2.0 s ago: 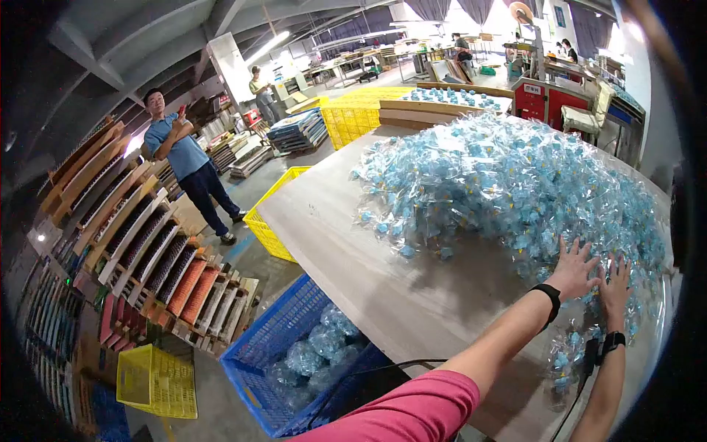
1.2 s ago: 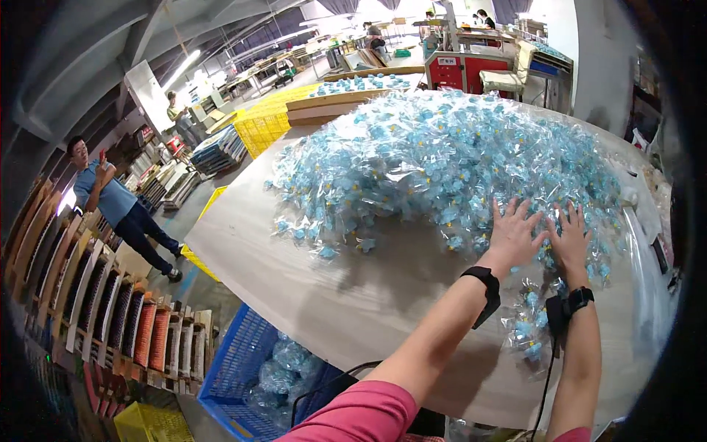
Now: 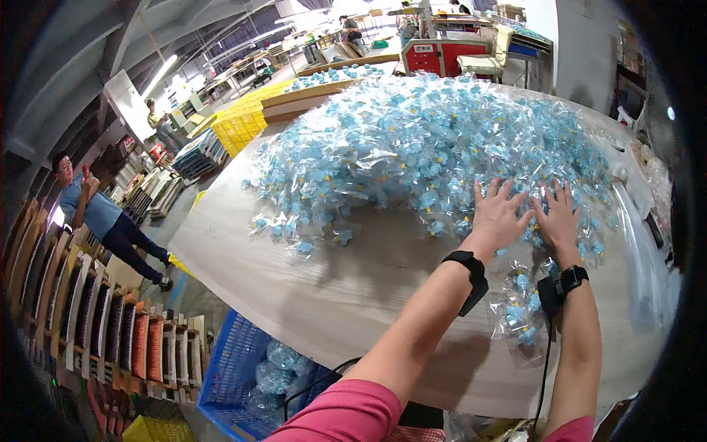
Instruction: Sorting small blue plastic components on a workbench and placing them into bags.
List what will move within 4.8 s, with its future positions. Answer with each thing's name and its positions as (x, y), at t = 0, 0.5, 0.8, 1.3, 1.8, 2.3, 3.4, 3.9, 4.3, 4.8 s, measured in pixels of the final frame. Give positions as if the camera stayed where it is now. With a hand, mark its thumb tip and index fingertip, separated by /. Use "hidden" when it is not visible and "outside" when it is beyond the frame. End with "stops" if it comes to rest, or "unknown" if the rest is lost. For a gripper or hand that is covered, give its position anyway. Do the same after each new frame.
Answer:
left hand: (531, 212)/(523, 193) (535, 212)/(528, 192) (540, 215)/(532, 197) (539, 211)/(531, 195) (534, 210)/(527, 194) (537, 212)/(528, 192) (535, 213)/(529, 194) (536, 212)/(528, 194) (536, 215)/(528, 197) (524, 175)/(520, 160)
right hand: (532, 202)/(541, 187) (543, 200)/(552, 184) (549, 201)/(557, 185) (549, 199)/(557, 183) (542, 200)/(551, 184) (547, 200)/(556, 184) (546, 201)/(554, 186) (547, 198)/(553, 183) (546, 204)/(553, 187) (539, 174)/(550, 150)

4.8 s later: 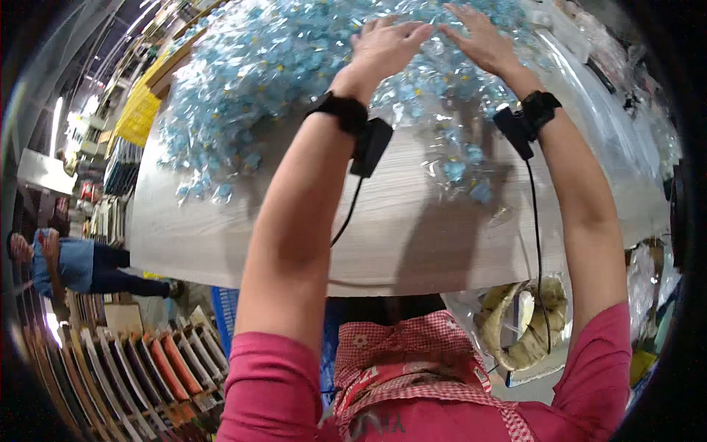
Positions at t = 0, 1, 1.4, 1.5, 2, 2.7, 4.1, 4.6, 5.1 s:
left hand: (424, 36)/(416, 24) (450, 115)/(456, 102) (509, 202)/(526, 143) (498, 219)/(524, 168) (508, 160)/(520, 117) (465, 188)/(481, 156) (443, 263)/(440, 249) (523, 212)/(519, 193) (507, 214)/(508, 199)
right hand: (444, 32)/(451, 7) (473, 97)/(464, 69) (519, 57)/(524, 35) (511, 52)/(518, 34) (520, 82)/(518, 68) (539, 141)/(540, 109) (550, 133)/(543, 99) (548, 166)/(548, 131) (544, 170)/(545, 138)

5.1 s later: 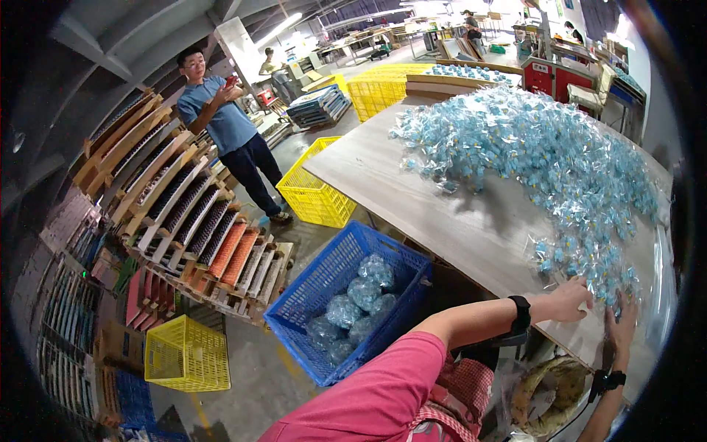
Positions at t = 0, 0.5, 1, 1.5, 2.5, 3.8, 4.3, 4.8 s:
handful of wrapped blue components: hidden hidden hidden hidden (616, 327) (621, 286) (608, 324) (590, 376)
left hand: (579, 318)/(585, 309) (579, 298)/(583, 292) (567, 228)/(573, 228) (534, 213)/(538, 211) (590, 306)/(601, 273) (579, 309)/(591, 284) (569, 320)/(591, 291) (557, 307)/(572, 279)
right hand: (611, 315)/(623, 294) (613, 311)/(624, 292) (615, 311)/(629, 291) (611, 315)/(627, 296) (622, 327)/(637, 305) (613, 296)/(618, 287) (600, 326)/(608, 315) (576, 379)/(585, 372)

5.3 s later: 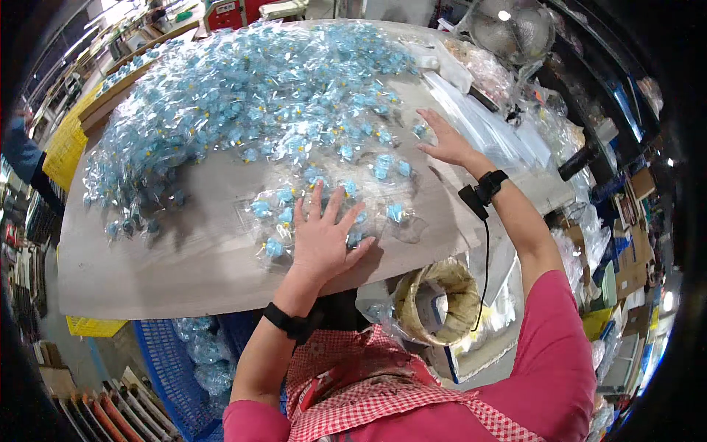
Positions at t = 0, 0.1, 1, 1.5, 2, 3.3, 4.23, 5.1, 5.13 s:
handful of wrapped blue components: (420, 130) (414, 135) (448, 281) hidden hidden hidden hidden hidden hidden
handful of wrapped blue components: hidden hidden hidden hidden hidden (368, 232) (347, 217) (456, 274) (451, 279)
left hand: (367, 238)/(358, 204) (368, 240)/(358, 206) (378, 240)/(374, 206) (342, 256)/(332, 211) (360, 252)/(362, 220) (367, 243)/(377, 213) (322, 236)/(325, 224) (330, 152)/(334, 140) (332, 151)/(336, 138)
right hand: (418, 145)/(414, 114) (414, 142)/(409, 115) (437, 293)/(428, 277) (415, 220)/(404, 182) (404, 185)/(393, 167) (445, 312)/(437, 290) (339, 237)/(333, 217) (461, 244)/(440, 246) (458, 248)/(438, 247)

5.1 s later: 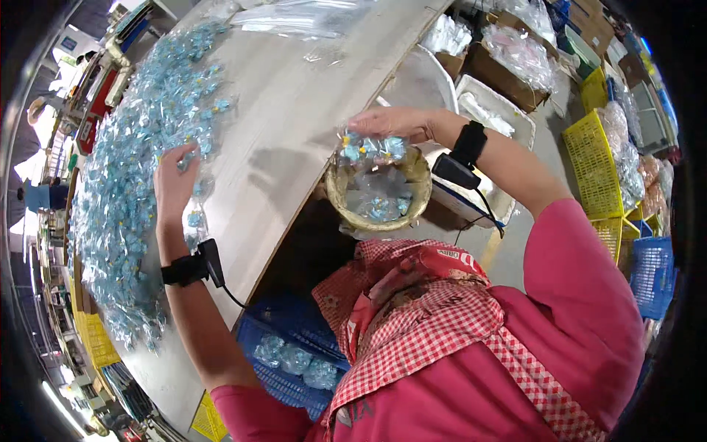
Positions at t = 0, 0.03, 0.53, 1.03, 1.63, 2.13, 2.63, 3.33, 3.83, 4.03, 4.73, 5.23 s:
handful of wrapped blue components: hidden hidden hidden hidden (277, 119) (281, 107) (258, 131) (360, 143) (368, 161) (380, 168) hidden hidden
left hand: (194, 160)/(191, 148) (194, 158)/(191, 146) (201, 150)/(169, 124) (230, 150)/(197, 131) (252, 192)/(229, 161) (247, 185)/(224, 172) (245, 185)/(226, 175) (239, 188)/(220, 175) (377, 160)/(348, 119) (373, 159)/(367, 146) (270, 138)/(235, 119) (269, 184)/(224, 156)
right hand: (346, 121)/(338, 137) (345, 128)/(337, 140) (247, 103)/(226, 78) (222, 139)/(202, 124) (288, 97)/(263, 72) (292, 116)/(262, 100) (239, 125)/(229, 110) (335, 137)/(328, 147) (341, 135)/(333, 153) (345, 139)/(338, 152) (307, 70)/(288, 67) (421, 75)/(401, 56)

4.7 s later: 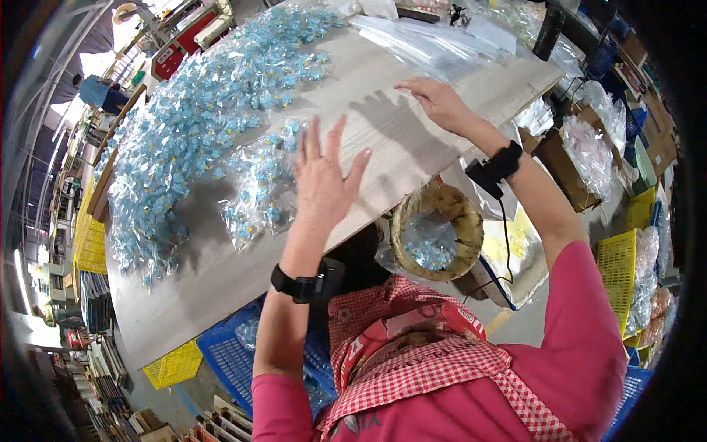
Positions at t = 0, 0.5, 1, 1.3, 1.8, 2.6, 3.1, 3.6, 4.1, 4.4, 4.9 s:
handful of wrapped blue components: hidden hidden hidden (342, 112) (308, 134) (428, 234) hidden hidden hidden hidden hidden
handful of wrapped blue components: hidden hidden hidden hidden hidden (320, 174) (346, 167) (433, 239) hidden hidden hidden
handful of wrapped blue components: hidden hidden hidden hidden hidden (236, 230) (236, 230) (242, 232) (257, 239) (262, 240) (329, 235)
left hand: (365, 154)/(338, 121) (340, 191)/(310, 148) (306, 210)/(294, 191) (300, 201)/(285, 186) (324, 201)/(303, 173) (296, 220)/(288, 194) (310, 227)/(303, 210) (259, 238)/(244, 216) (270, 246)/(243, 224) (255, 274)/(237, 239) (329, 248)/(321, 226)
right hand: (413, 105)/(398, 95) (504, 150)/(493, 126) (361, 175)/(342, 155) (338, 120)/(329, 111) (313, 148)/(303, 134) (438, 255)/(420, 235) (349, 194)/(332, 174) (427, 238)/(419, 221) (312, 152)/(290, 142) (306, 211)/(283, 196) (341, 241)/(320, 223)

